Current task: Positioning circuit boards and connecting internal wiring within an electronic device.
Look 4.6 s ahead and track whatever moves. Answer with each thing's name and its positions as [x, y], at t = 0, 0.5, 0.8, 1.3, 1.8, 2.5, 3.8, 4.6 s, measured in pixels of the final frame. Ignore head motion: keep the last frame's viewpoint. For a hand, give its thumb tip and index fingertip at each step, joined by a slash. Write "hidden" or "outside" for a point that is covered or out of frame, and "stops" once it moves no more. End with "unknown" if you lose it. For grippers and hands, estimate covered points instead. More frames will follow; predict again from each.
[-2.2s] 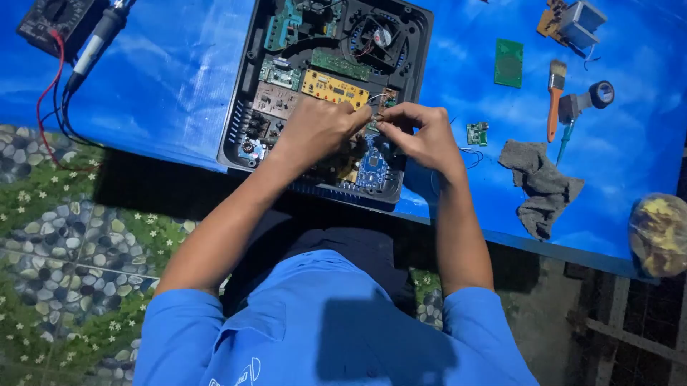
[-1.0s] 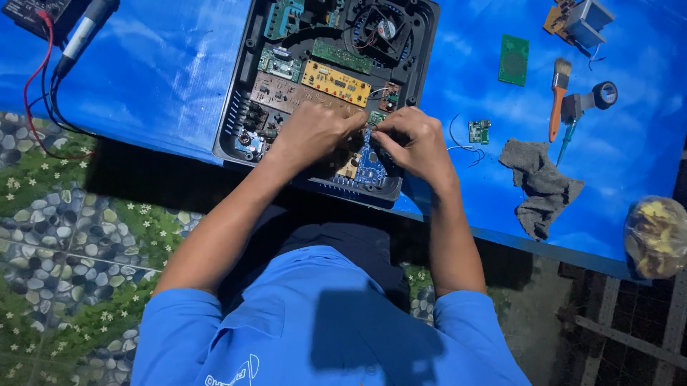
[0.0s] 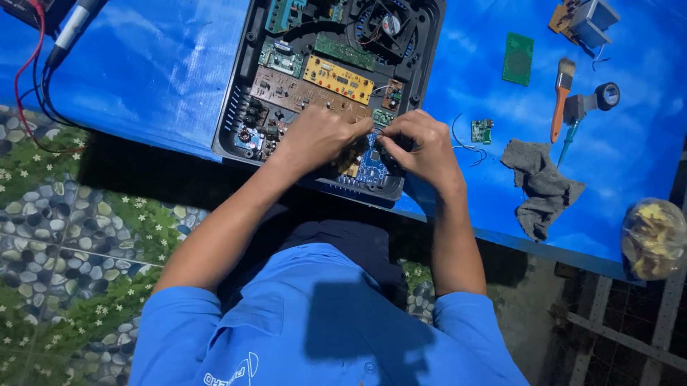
short thin black wire: [377, 131] [377, 132] [378, 133] [377, 133] [368, 127] [368, 127] [366, 129] [355, 134]
left hand: [349, 129]/[376, 119] [351, 129]/[377, 119] [353, 133]/[375, 124] [355, 132]/[373, 125] [344, 127]/[363, 122] [347, 138]/[350, 127] [344, 139]/[355, 132] [336, 141]/[355, 124]
right hand: [383, 136]/[383, 133] [383, 137]/[383, 134] [382, 140]/[383, 137] [381, 141]/[382, 135] [375, 132]/[371, 127] [388, 124]/[386, 130] [382, 130]/[379, 127] [363, 136]/[360, 132]

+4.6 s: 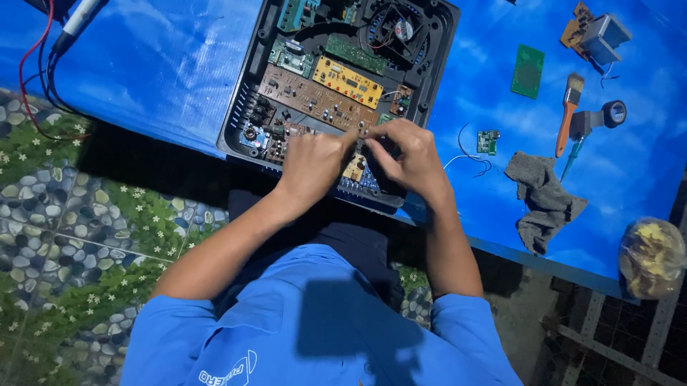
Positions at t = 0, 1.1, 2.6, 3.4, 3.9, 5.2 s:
short thin black wire: [362, 137] [352, 114] [346, 119] [346, 119] [347, 118] [352, 114]
left hand: [342, 143]/[362, 127] [329, 138]/[343, 122] [332, 141]/[340, 129] [330, 142]/[342, 129] [337, 136]/[339, 120] [338, 119]/[349, 114]
right hand: [369, 140]/[367, 136] [361, 114]/[365, 114] [353, 117]/[355, 118] [354, 117]/[357, 119] [353, 118]/[355, 119] [361, 113]/[362, 114]

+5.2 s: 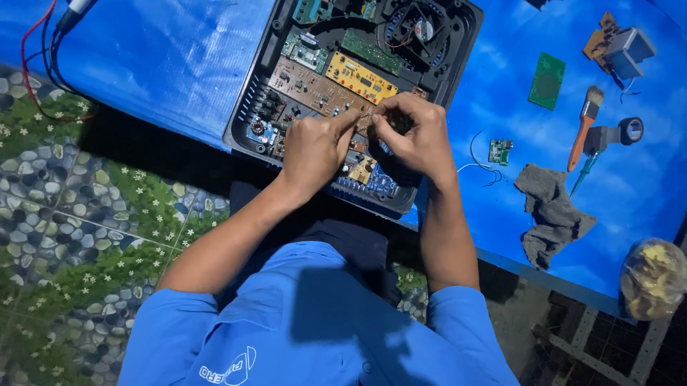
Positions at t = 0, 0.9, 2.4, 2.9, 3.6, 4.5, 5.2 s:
left hand: [351, 119]/[362, 114] [347, 126]/[364, 118] [336, 113]/[346, 106] [323, 129]/[333, 118] [329, 132]/[334, 122] stops
right hand: [375, 114]/[376, 115] [379, 115]/[380, 116] [375, 113]/[375, 114] [368, 114]/[370, 115] [368, 115]/[369, 116] [364, 117]/[367, 118] [358, 113]/[368, 118]

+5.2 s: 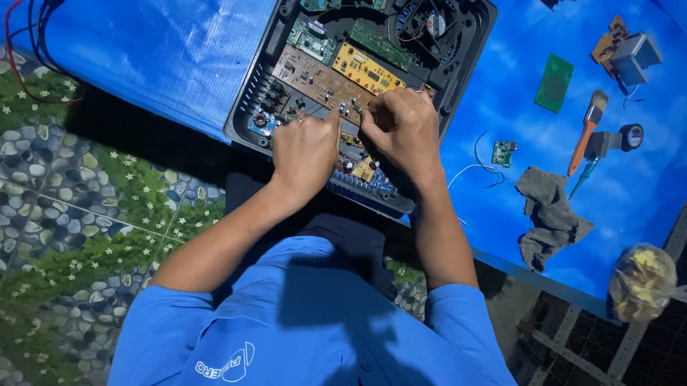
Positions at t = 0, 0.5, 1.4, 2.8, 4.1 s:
short thin black wire: [360, 108] [361, 109] [359, 109] [352, 109] [373, 127]
left hand: [331, 126]/[336, 115] [330, 129]/[336, 117] [328, 129]/[335, 116] [324, 124]/[332, 112] [253, 206]/[232, 203]
right hand: [364, 108]/[374, 113] [367, 108]/[369, 108] [364, 109]/[368, 113] [356, 108]/[360, 105] [486, 136]/[489, 129]

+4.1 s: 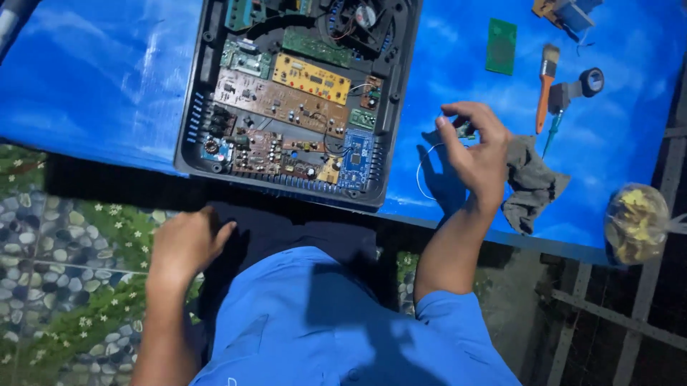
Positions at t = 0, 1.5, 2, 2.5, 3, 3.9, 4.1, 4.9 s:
short thin black wire: hidden [441, 123] [538, 108] [442, 159] [345, 212] [319, 233] [319, 235] [329, 238]
left hand: [232, 229]/[212, 229] [261, 209]/[251, 230] [272, 213]/[268, 218] [331, 200]/[333, 170] [339, 206]/[316, 231] [310, 216]/[294, 257] [313, 217]/[299, 258] [309, 219]/[326, 251]
right hand: [441, 115]/[442, 108] [446, 125]/[443, 128] [537, 120]/[532, 118] [480, 151]/[475, 151] [349, 219]/[349, 213] [331, 246]/[328, 240] [317, 252]/[315, 245] [347, 234]/[341, 233]

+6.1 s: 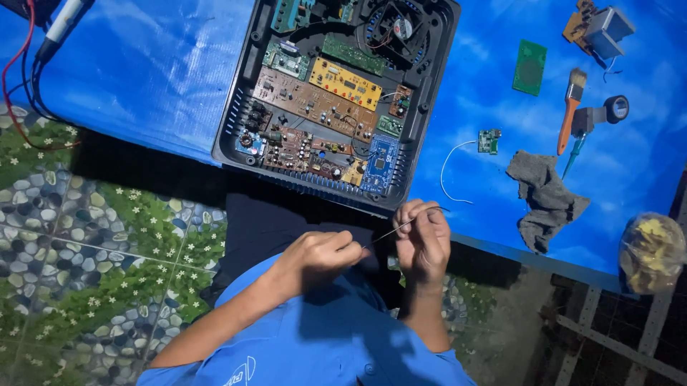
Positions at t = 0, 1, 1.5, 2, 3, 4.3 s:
short thin black wire: [399, 227] [351, 235] [340, 234] [348, 229] [347, 218] [352, 211]
left hand: [362, 249]/[344, 260] [347, 244]/[349, 232] [333, 232]/[326, 244] [336, 236]/[326, 237] [345, 240]/[353, 247] [334, 218]/[332, 233]
right hand: [421, 213]/[413, 218] [351, 227]/[351, 225] [346, 233]/[344, 232] [358, 225]/[357, 226] [356, 224]/[356, 223] [376, 201]/[372, 202]

